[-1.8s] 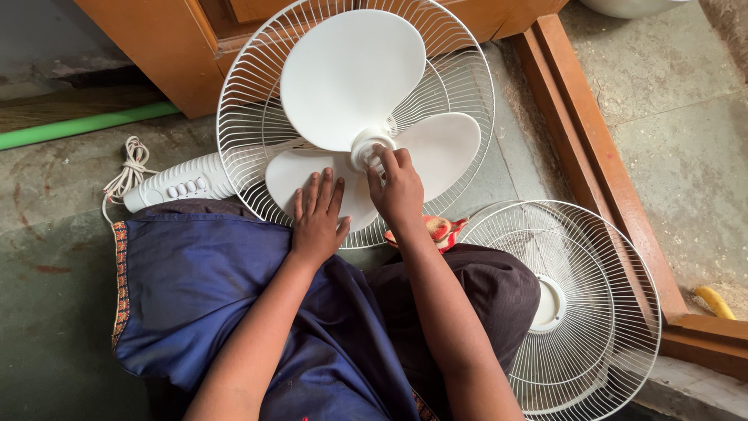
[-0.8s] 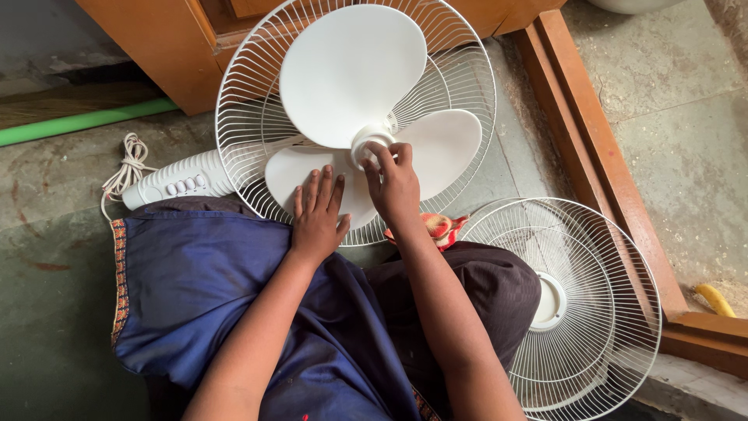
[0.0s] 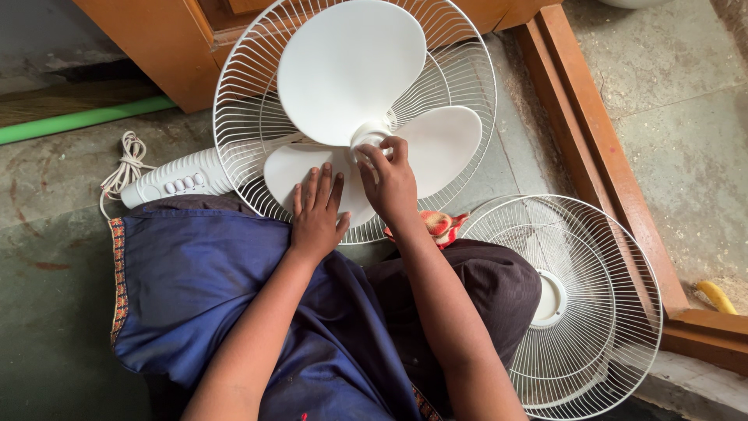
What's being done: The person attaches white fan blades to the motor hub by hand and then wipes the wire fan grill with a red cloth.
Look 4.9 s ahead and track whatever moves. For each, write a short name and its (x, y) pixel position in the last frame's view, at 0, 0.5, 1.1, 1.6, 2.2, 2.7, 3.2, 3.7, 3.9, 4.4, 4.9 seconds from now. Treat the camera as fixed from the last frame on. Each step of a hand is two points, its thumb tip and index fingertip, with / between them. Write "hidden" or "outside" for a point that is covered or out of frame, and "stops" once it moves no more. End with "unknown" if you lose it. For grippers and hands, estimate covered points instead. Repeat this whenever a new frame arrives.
right hand: (360, 164)/(360, 148) (361, 163)/(360, 151) (365, 160)/(378, 138) (364, 160)/(379, 137) (365, 161)/(378, 139) (366, 161)/(377, 140) (367, 163)/(374, 143) (368, 163)/(369, 142) (361, 160)/(381, 138) (366, 160)/(379, 146) (361, 162)/(381, 146)

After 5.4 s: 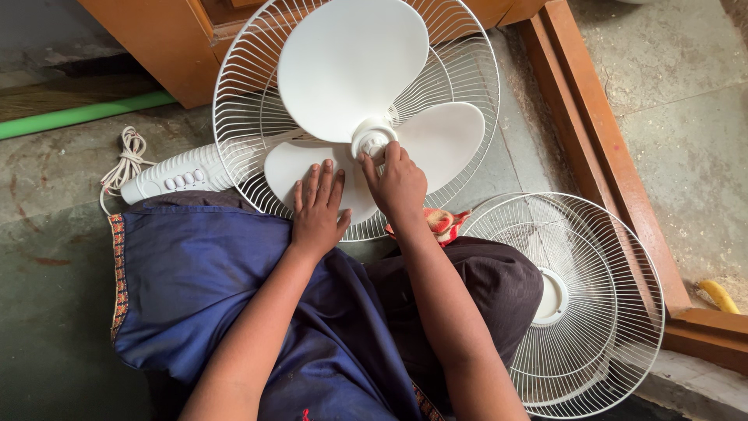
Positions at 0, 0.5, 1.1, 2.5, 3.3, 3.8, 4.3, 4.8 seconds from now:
left hand: (351, 211)/(341, 173) (350, 210)/(340, 172) (350, 210)/(340, 171) (350, 211)/(341, 172) (350, 212)/(341, 172) (350, 214)/(343, 173) (353, 226)/(347, 175) (340, 225)/(348, 180)

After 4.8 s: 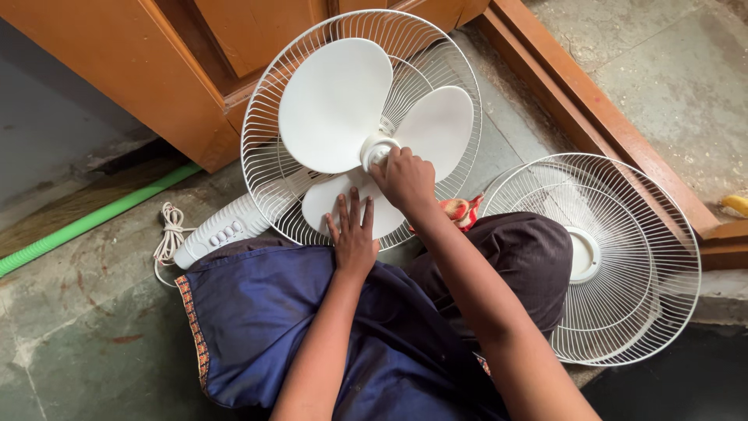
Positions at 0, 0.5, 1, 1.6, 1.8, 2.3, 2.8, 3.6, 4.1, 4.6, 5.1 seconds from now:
white three-blade fan propeller: (372, 138) (363, 139) (365, 138) (367, 137) (367, 136) (365, 137) (366, 140) (365, 142) (363, 142) (358, 141) (355, 139)
white blade cap nut: (381, 157) (375, 156) (375, 154) (375, 154) (374, 155) (372, 156) (372, 159) (371, 162) stops
left hand: (374, 240)/(369, 197) (367, 232)/(374, 205) (380, 228)/(368, 195) (361, 209)/(339, 172) (354, 204)/(338, 165) (358, 199)/(345, 157) (348, 186)/(356, 143) (349, 188)/(365, 141) (357, 182)/(371, 134) (362, 172)/(375, 136) (375, 145)/(378, 135)

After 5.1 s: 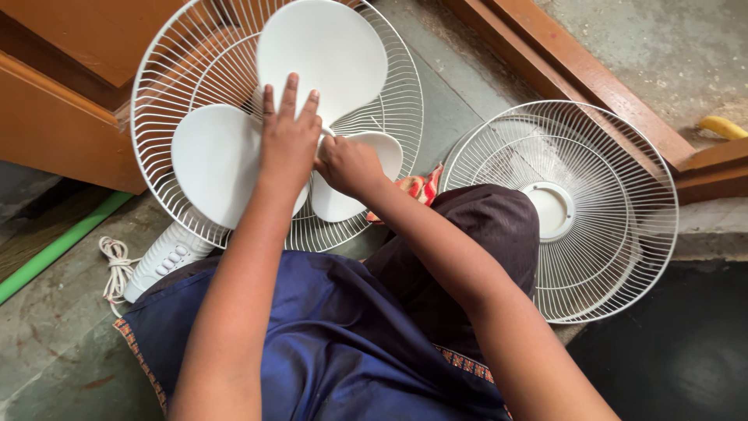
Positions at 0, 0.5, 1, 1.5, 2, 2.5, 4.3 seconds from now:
white three-blade fan propeller: (298, 126) (287, 130) (286, 112) (316, 142) stops
white wire front grill: (549, 212) (549, 212) (549, 212) (549, 212) (549, 212) (549, 212) (585, 180)
red and cream cloth: (415, 191) (415, 191) (395, 192) (408, 195) (425, 190) (422, 184) (688, 171)
white fan body with rear grill: (255, 145) (253, 146) (246, 132) (272, 164) stops
left hand: (313, 133)/(315, 121) (323, 131)/(319, 120) (337, 156)/(336, 160) (356, 249)/(344, 227) (263, 323)/(235, 300) (287, 374)/(267, 348) unknown
right hand: (312, 161)/(333, 153) (325, 174)/(328, 157) (396, 178)/(405, 166) (411, 187)/(416, 173) (386, 221)/(392, 194) (388, 206)/(392, 197) outside

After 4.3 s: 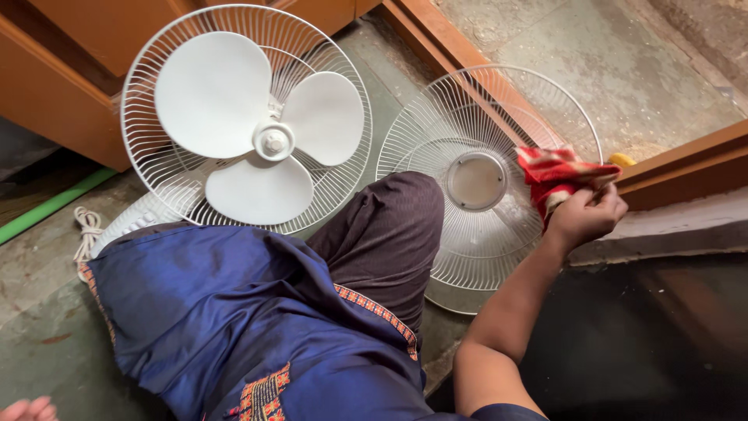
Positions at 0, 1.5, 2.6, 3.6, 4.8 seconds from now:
white wire front grill: (482, 181) (327, 81) (242, 163) (263, 153) (271, 149)
red and cream cloth: (559, 178) (285, 97) (309, 181) (326, 154) (308, 177)
right hand: (590, 188)/(602, 177) (238, 29)/outside (312, 146)/(316, 144) (272, 158)/(259, 133) (267, 136)/(259, 123)

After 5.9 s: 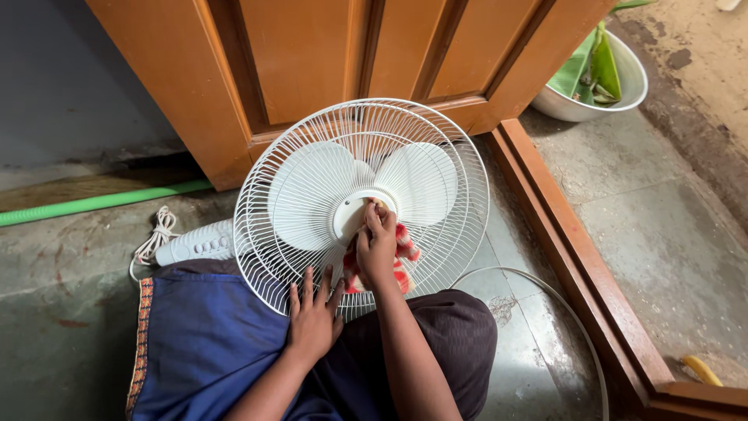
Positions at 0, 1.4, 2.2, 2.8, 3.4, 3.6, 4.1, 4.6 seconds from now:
white wire front grill: (362, 210) (369, 209) stops
red and cream cloth: (383, 257) (381, 262) (387, 252) (403, 245) (396, 259) (395, 261) (384, 258) (378, 250)
right hand: (366, 228)/(367, 203) (354, 236)/(347, 210) (362, 249)/(348, 231) (365, 274)/(377, 228) (367, 239)/(373, 233) (359, 235)/(361, 227) (351, 227)/(348, 211) (378, 204)/(378, 199)

